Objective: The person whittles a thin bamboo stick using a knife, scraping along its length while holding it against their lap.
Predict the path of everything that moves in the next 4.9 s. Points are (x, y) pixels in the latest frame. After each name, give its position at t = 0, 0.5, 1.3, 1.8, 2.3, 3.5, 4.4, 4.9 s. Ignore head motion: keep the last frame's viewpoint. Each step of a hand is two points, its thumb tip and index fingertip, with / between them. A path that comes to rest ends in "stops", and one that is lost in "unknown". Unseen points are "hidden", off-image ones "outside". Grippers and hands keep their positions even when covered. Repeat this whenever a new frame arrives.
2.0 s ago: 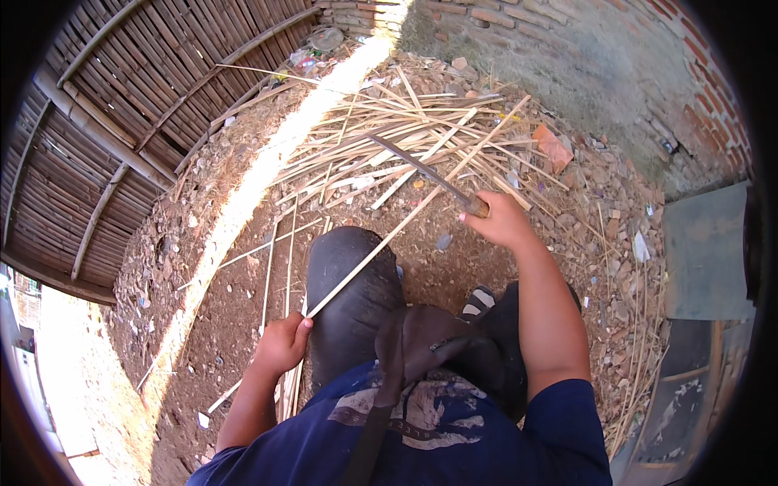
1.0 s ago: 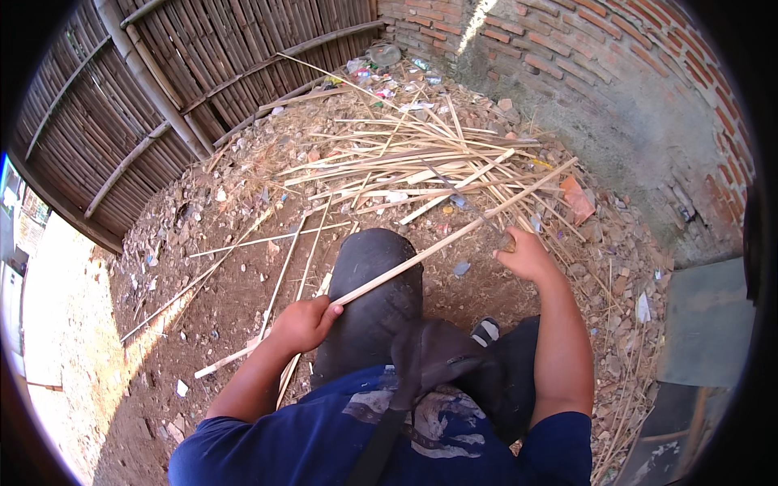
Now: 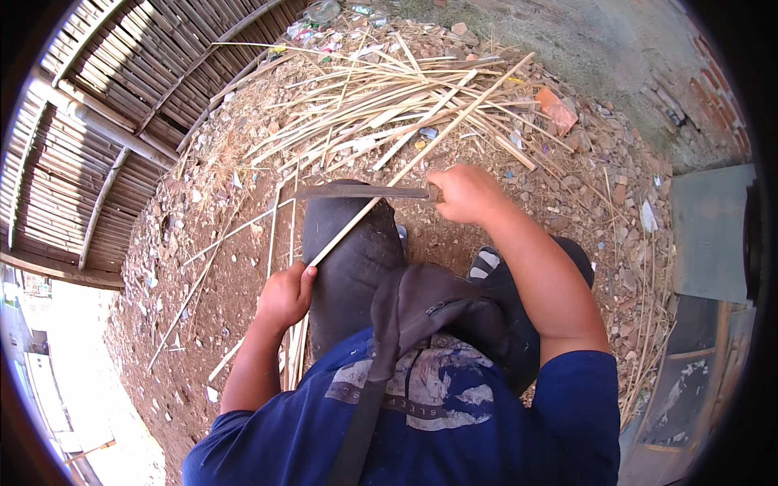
long knife with wooden handle: (374, 192) (405, 142) (404, 147) (400, 150) (389, 180) (418, 146) (455, 121) (423, 153)
right hand: (444, 202)/(441, 191) (462, 184)/(460, 178) (455, 183)/(464, 169) (456, 183)/(464, 173) (451, 198)/(453, 183) (463, 187)/(466, 175) (480, 169)/(491, 156) (458, 185)/(462, 178)

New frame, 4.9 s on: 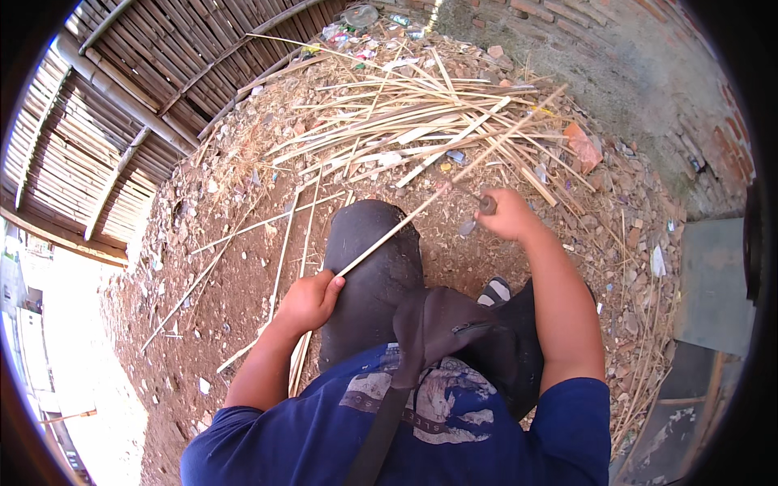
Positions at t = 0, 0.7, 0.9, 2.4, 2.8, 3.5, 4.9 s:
long knife with wooden handle: (447, 181) (444, 172) (424, 187) (437, 184) (425, 188) (445, 169) (448, 179)

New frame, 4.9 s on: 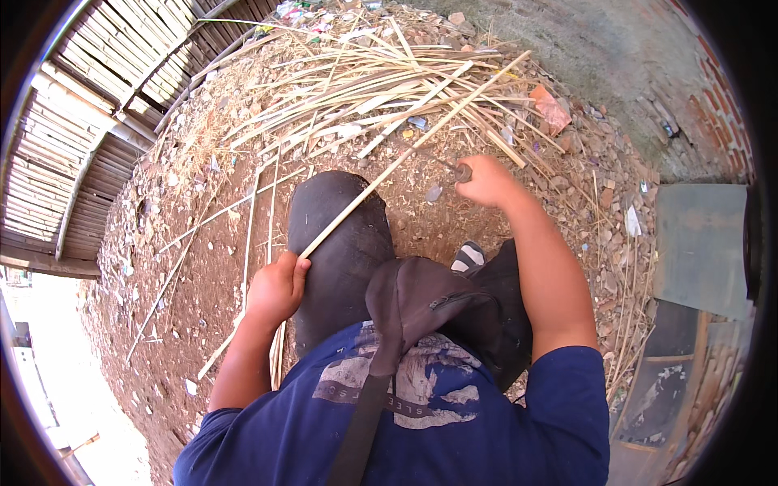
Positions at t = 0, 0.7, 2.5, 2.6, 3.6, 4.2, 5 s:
long knife with wooden handle: (413, 147) (388, 165) (411, 140) (411, 140) (407, 140) (381, 165) (368, 165)
right hand: (462, 188)/(461, 182) (454, 185)/(455, 175) (452, 189)/(461, 171) (452, 189)/(461, 171) (445, 188)/(457, 179) (438, 195)/(445, 181) (426, 202)/(434, 194)

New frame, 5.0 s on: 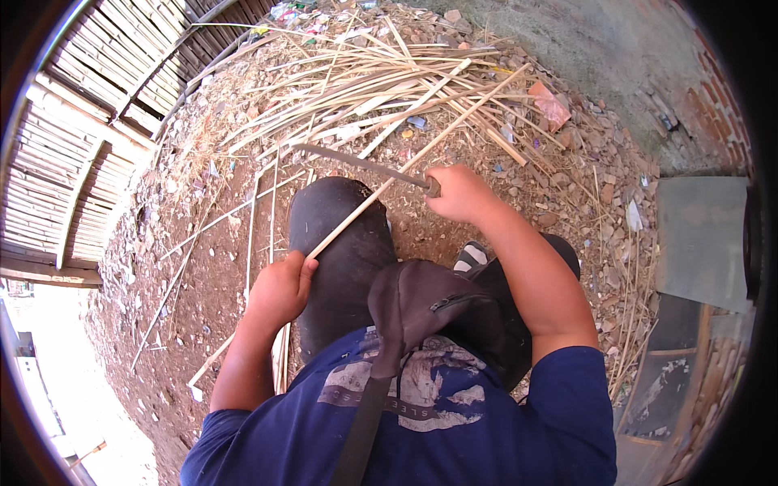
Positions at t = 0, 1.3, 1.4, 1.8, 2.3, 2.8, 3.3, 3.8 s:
thin bamboo stick: (356, 213) (362, 207) (360, 207) (360, 201) (362, 200) (362, 190) stops
long knife with wooden handle: (370, 165) (384, 156) (382, 160) (403, 136) (397, 143) (385, 154) (412, 119) (380, 165)
right hand: (429, 201)/(437, 193) (439, 199)/(441, 189) (438, 198)/(441, 189) (446, 185)/(450, 177) (449, 186)/(451, 178) (439, 190)/(445, 184) (455, 172)/(453, 165) (441, 199)/(443, 189)

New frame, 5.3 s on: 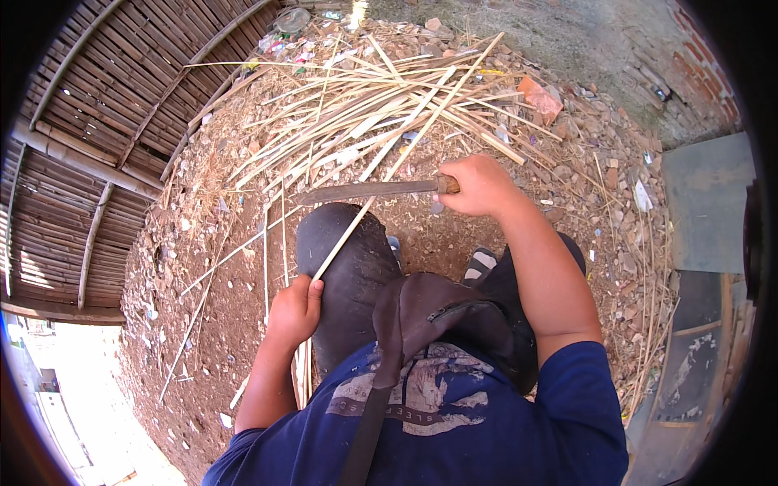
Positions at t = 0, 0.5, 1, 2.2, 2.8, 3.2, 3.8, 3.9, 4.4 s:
long knife with wooden handle: (381, 188) (398, 134) (379, 168) (378, 181) (354, 203) (360, 191) (378, 178) (371, 177) (386, 152)
right hand: (442, 202)/(449, 185) (447, 180)/(447, 165) (435, 203)/(435, 191) (439, 209)/(438, 199) (427, 217)/(424, 206) (431, 211)/(427, 203) (435, 207)/(436, 201) (432, 207)/(433, 200) (438, 195)/(438, 186)

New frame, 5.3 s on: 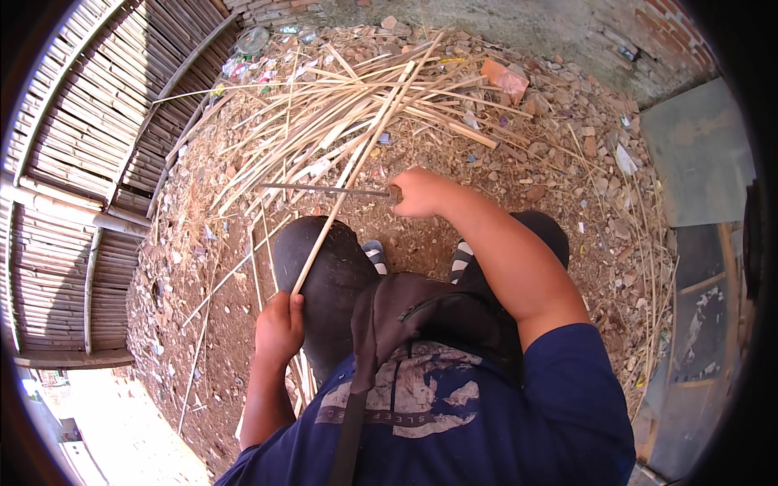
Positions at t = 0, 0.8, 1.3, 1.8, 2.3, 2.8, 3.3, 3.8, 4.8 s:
thin bamboo stick: (329, 221) (329, 220) (329, 225) (328, 232) (323, 232) (320, 242) (329, 232) (333, 229) (329, 243)
long knife with wooden handle: (333, 190) (334, 184) (322, 217) (368, 144) (360, 150) (355, 178) (341, 202) (350, 176) (354, 170)
left hand: (299, 296)/(290, 308) (298, 298)/(289, 307) (299, 296)/(292, 306) (298, 295)/(289, 306) (297, 296)/(288, 307) (286, 306)/(276, 322) (299, 307)/(288, 321) stops
right hand: (401, 212)/(398, 199) (403, 206)/(400, 200) (403, 205)/(398, 195) (420, 182)/(418, 178) (412, 186)/(415, 172) (414, 194)/(413, 179) (397, 214)/(403, 196) (399, 215)/(401, 198) (414, 199)/(411, 184)

